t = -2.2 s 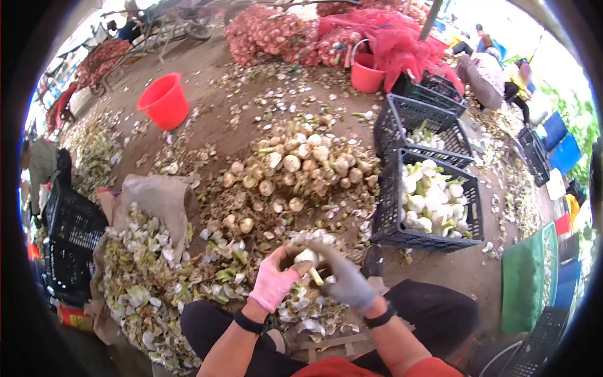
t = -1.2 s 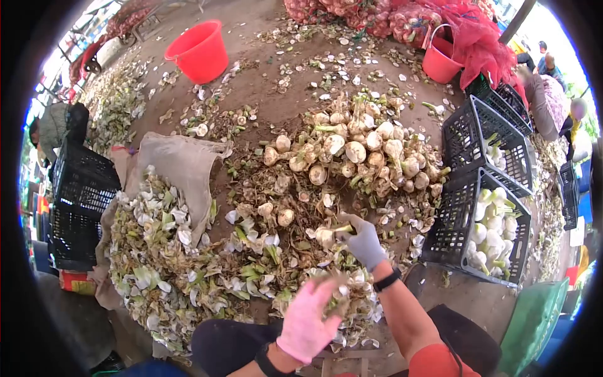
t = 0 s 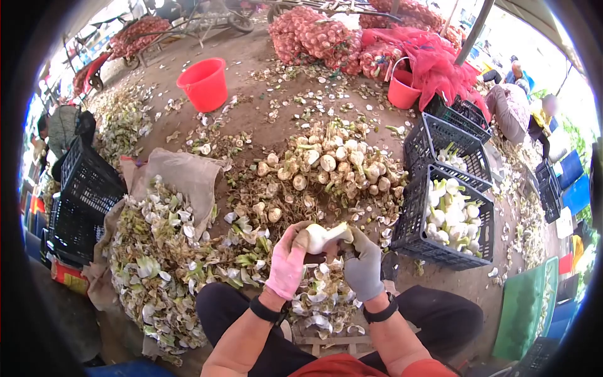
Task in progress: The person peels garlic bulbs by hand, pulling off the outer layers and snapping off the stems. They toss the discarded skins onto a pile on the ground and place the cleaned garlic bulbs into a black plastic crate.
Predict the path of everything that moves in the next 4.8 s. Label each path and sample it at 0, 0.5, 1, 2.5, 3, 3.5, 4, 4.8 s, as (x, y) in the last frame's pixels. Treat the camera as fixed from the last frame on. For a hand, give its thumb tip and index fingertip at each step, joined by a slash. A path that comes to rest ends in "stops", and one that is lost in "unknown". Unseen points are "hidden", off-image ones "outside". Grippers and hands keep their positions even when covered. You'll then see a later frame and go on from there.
garlic bulb with pale stem: (318, 238) (341, 249) (341, 251) (395, 191) hidden hidden hidden hidden
large garlic bulb with green stem: (274, 215) (274, 215) (274, 215) (274, 215) (272, 216) (285, 226) (309, 245) (316, 245)
left hand: (314, 238)/(313, 223) (345, 266)/(338, 237) (340, 265)/(336, 236) (338, 262)/(322, 229) (316, 258)/(311, 233) (298, 253)/(289, 224) (313, 257)/(302, 231) (305, 234)/(313, 234)
right hand: (347, 247)/(342, 227) (353, 230)/(351, 218) (351, 246)/(345, 236) (391, 204)/(391, 192) (272, 220)/(274, 207) (301, 248)/(296, 242) (314, 231)/(315, 227) (349, 254)/(338, 241)

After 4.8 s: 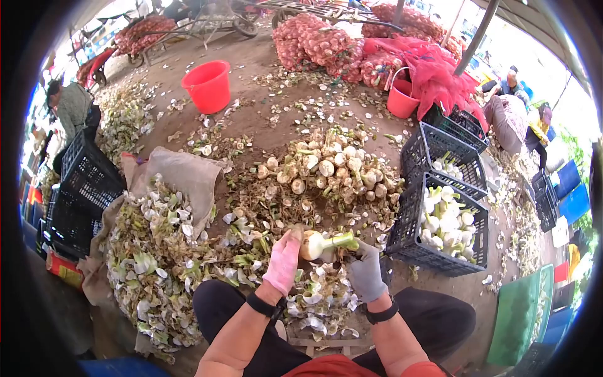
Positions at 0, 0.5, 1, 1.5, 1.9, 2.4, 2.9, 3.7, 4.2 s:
large garlic bulb with green stem: (314, 245) (326, 257) (322, 252) (320, 260) (307, 252) (240, 224) (207, 218) (223, 223) (307, 257)
small brownish garlic bulb: hidden hidden (277, 245) (277, 245) (277, 245) (277, 245) (277, 245) (282, 253) (318, 243)
left hand: (304, 233)/(311, 234) (331, 275)/(326, 242) (321, 270)/(323, 234) (327, 274)/(325, 234) (297, 240)/(303, 229) (228, 217)/(239, 204) (195, 219)/(202, 204) (227, 218)/(230, 217) (319, 259)/(312, 232)
right hand: (346, 254)/(335, 241) (351, 235)/(347, 220) (336, 255)/(334, 244) (336, 261)/(335, 255) (332, 264)/(331, 263) (316, 250)/(314, 240) (294, 267)/(283, 261) (290, 254)/(290, 249) (335, 235)/(326, 226)

